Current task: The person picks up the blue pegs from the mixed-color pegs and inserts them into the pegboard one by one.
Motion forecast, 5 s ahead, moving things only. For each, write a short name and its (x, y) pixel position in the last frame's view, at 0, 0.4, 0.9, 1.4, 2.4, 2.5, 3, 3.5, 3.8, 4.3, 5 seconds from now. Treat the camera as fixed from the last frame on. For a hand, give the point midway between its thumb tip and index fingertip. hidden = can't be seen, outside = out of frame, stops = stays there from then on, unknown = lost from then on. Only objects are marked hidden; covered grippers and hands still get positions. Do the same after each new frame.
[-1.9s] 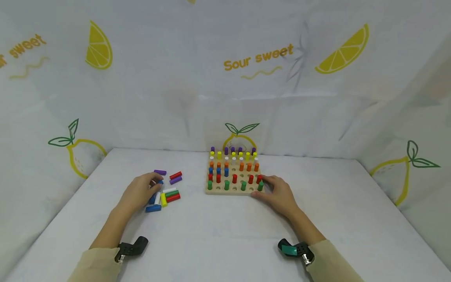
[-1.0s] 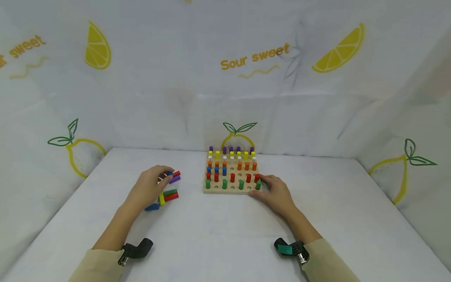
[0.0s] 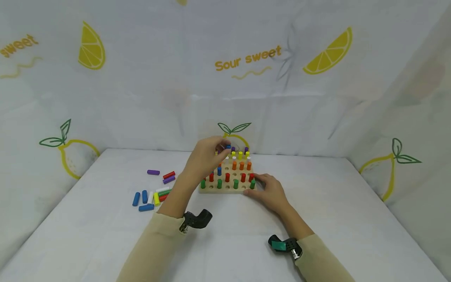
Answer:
blue peg: (228, 147) (234, 145) (228, 157) (226, 162) (227, 168) stops
left hand: (235, 149) (241, 147) (235, 155) (234, 160) (235, 166) (235, 166) (235, 167) (235, 168) (234, 169) (235, 171) (230, 169)

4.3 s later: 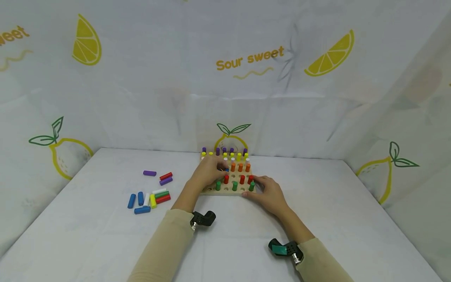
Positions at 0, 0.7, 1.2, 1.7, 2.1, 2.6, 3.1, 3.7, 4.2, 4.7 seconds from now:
blue peg: (132, 201) (132, 201) (132, 201) (132, 201) (132, 201) (132, 201) (133, 196) (137, 192) (141, 183) (169, 171)
left hand: (233, 173) (229, 171) (203, 163) (166, 174) (131, 188) (130, 200) (135, 199) (141, 195) (149, 185) (176, 173)

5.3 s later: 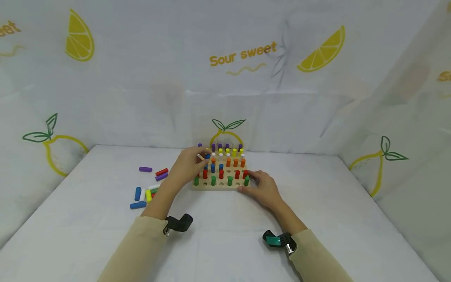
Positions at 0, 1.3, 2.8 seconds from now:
blue peg: (207, 157) (229, 167) (229, 167)
left hand: (215, 159) (238, 164) (236, 168)

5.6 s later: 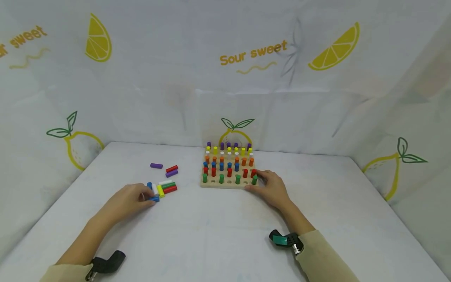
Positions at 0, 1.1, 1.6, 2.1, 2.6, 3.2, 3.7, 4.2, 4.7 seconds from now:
blue peg: (154, 199) (187, 172) (206, 158) (226, 154) (242, 156) (245, 160) (245, 164) stops
left hand: (158, 204) (194, 170) (213, 158) (233, 152) (249, 154) (254, 158) (253, 162) stops

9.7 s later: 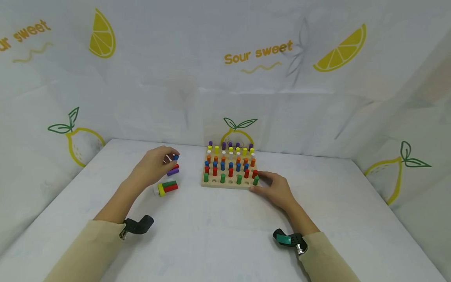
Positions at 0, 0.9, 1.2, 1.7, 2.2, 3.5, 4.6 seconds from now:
blue peg: (175, 157) (227, 152) (245, 154) (251, 158) (255, 164) stops
left hand: (182, 161) (235, 153) (252, 153) (260, 156) (262, 162) (260, 165) (262, 168)

